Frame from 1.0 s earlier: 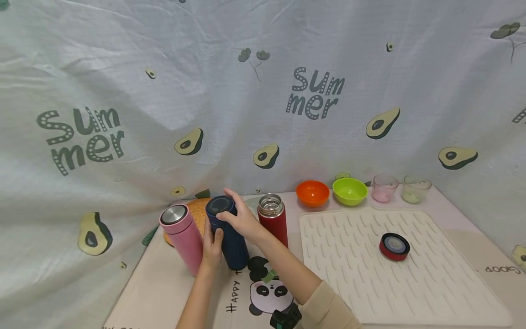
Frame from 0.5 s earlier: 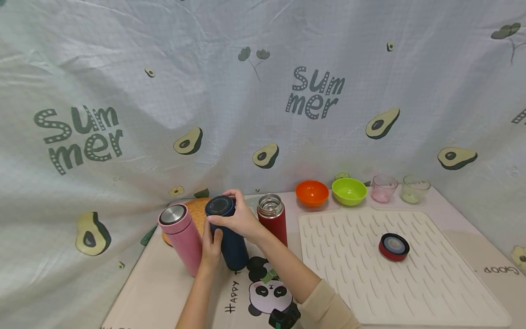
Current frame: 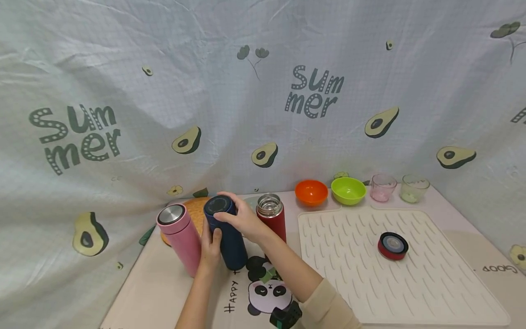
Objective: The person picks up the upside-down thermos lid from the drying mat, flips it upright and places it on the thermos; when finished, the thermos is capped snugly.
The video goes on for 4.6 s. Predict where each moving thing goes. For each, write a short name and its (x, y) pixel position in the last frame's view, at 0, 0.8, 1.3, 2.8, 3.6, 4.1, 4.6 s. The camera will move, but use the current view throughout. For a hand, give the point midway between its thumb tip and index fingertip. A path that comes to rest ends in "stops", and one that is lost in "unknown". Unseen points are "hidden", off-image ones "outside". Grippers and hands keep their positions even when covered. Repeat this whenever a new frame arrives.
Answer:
left hand: (213, 216) (211, 215) (212, 215) (211, 217) (222, 235) (273, 269) (286, 282)
right hand: (214, 204) (213, 205) (214, 206) (212, 204) (256, 215) (330, 227) (384, 235)

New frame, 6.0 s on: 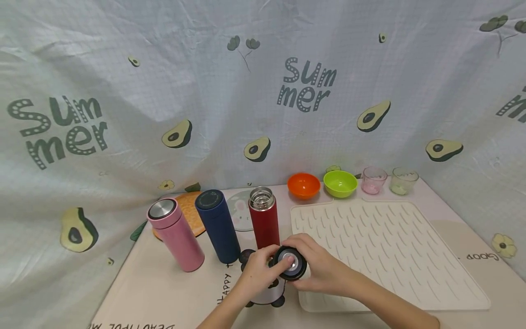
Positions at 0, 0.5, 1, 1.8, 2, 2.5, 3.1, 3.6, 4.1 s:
red thermos lid with silver top: (290, 263) (285, 255) (290, 257) (282, 219) (276, 196) (261, 191) stops
left hand: (288, 254) (283, 249) (289, 257) (258, 227) (253, 216) (255, 208) stops
right hand: (283, 262) (283, 256) (283, 253) (276, 219) (271, 199) (258, 190) (254, 194) (254, 190) (255, 189)

